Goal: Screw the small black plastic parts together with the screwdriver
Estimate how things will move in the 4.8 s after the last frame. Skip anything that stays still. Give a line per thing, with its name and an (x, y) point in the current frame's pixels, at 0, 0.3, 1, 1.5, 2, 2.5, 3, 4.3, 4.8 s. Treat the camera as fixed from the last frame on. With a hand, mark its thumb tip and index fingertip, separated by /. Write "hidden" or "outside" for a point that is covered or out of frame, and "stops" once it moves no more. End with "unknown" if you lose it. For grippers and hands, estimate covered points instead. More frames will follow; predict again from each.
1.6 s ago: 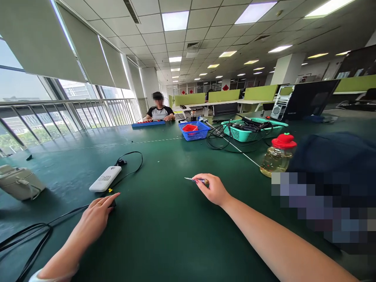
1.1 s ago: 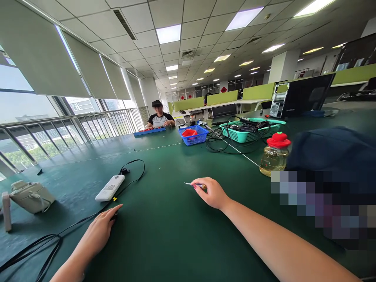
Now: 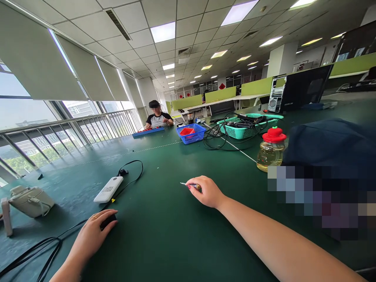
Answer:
small screwdriver: (191, 185) (191, 185) (189, 188) (191, 189) (191, 183) (189, 186) (188, 189) (187, 198) (189, 202)
black plastic housing: (107, 222) (109, 222) (149, 196) (182, 188) stops
left hand: (115, 220)/(117, 211) (117, 220)/(118, 213) (153, 196)/(154, 194) (184, 190)/(187, 187) (186, 193)/(185, 183) (184, 193)/(183, 185) (183, 192)/(181, 186) (185, 194)/(184, 187) (185, 194)/(184, 187)
right hand: (190, 186)/(185, 187) (190, 187)/(185, 188) (188, 189)/(183, 190) (189, 192)/(185, 191) (191, 185)/(187, 183) (190, 186)/(186, 185) (189, 191)/(183, 189) (185, 196)/(182, 199) (183, 203)/(187, 207)

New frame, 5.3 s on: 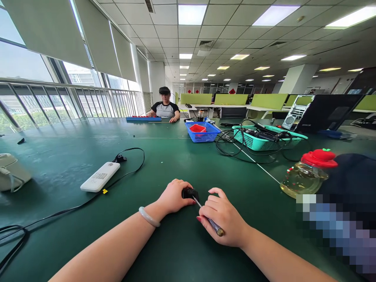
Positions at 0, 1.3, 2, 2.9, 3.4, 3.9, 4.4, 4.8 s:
small screwdriver: (207, 216) (222, 188) (220, 195) (212, 212) (211, 209) (215, 213) (217, 202) (215, 201)
black plastic housing: (190, 194) (191, 195) (193, 199) (195, 200) (194, 199) (195, 200) (195, 200) (196, 196)
left hand: (194, 202)/(192, 191) (197, 204)/(196, 192) (197, 206)/(200, 191) (198, 209)/(202, 193) (200, 209)/(203, 193) (200, 209)/(202, 193) (198, 209)/(202, 193) (198, 201)/(203, 191)
right hand: (201, 214)/(203, 220) (227, 178)/(219, 190) (219, 181)/(215, 198) (210, 209)/(210, 214) (205, 203)/(212, 214) (209, 207)/(213, 217) (212, 191)/(216, 205) (210, 192)/(214, 205)

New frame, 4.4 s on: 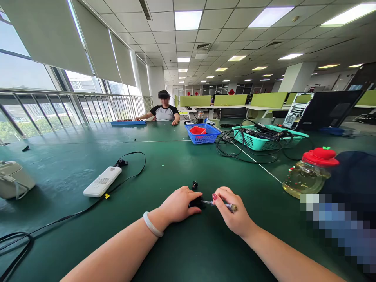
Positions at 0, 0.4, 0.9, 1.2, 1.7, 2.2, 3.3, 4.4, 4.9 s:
small screwdriver: (219, 204) (217, 204) (216, 190) (210, 188) (211, 190) (208, 193) (222, 186) stops
black plastic housing: (197, 203) (198, 199) (194, 199) (194, 199) (195, 198) (189, 196) (191, 196) (86, 226) (85, 226)
left hand: (201, 213)/(204, 196) (200, 204)/(205, 194) (186, 188)/(193, 175) (186, 193)/(188, 193) (200, 204)/(198, 195) (191, 199)/(194, 185) (194, 197)/(193, 193) (86, 217)/(91, 205) (88, 223)/(96, 211)
right hand: (214, 194)/(218, 208) (211, 195)/(216, 207) (216, 191)/(212, 190) (210, 192)/(207, 189) (212, 198)/(205, 188) (209, 198)/(203, 191) (227, 175)/(226, 183) stops

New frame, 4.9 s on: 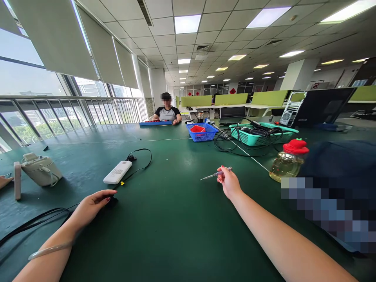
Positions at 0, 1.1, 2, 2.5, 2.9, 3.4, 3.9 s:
left hand: (113, 198)/(116, 193) (112, 199)/(114, 191) (111, 194)/(111, 191) (96, 221)/(97, 212) unknown

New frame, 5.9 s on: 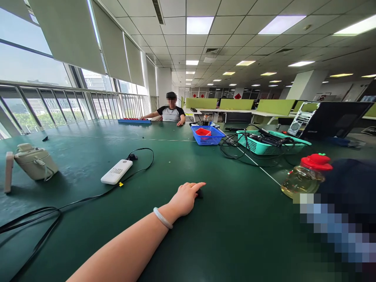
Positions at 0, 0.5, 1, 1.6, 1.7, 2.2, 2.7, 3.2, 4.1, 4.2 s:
small screwdriver: hidden hidden (240, 250) (208, 216) (208, 216) (209, 217) (207, 216) (208, 214) (209, 213) (211, 211)
left hand: (194, 195)/(204, 184) (194, 195)/(204, 184) (194, 195)/(201, 181) (195, 197)/(197, 189) stops

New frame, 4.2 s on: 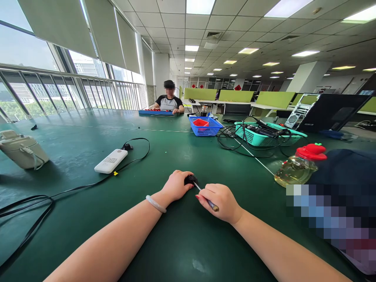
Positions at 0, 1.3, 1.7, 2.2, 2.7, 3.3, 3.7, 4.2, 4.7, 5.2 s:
small screwdriver: (206, 197) (217, 179) (211, 189) (206, 194) (211, 181) (212, 181) (212, 183) (206, 189) (202, 191) (207, 186)
right hand: (200, 194)/(204, 201) (219, 167)/(216, 178) (206, 185)/(205, 192) (201, 193)/(201, 199) (207, 181)/(205, 184) (206, 178)/(206, 183) (208, 181)/(208, 188) (203, 189)/(201, 194) (200, 191)/(196, 194) (203, 184)/(199, 187)

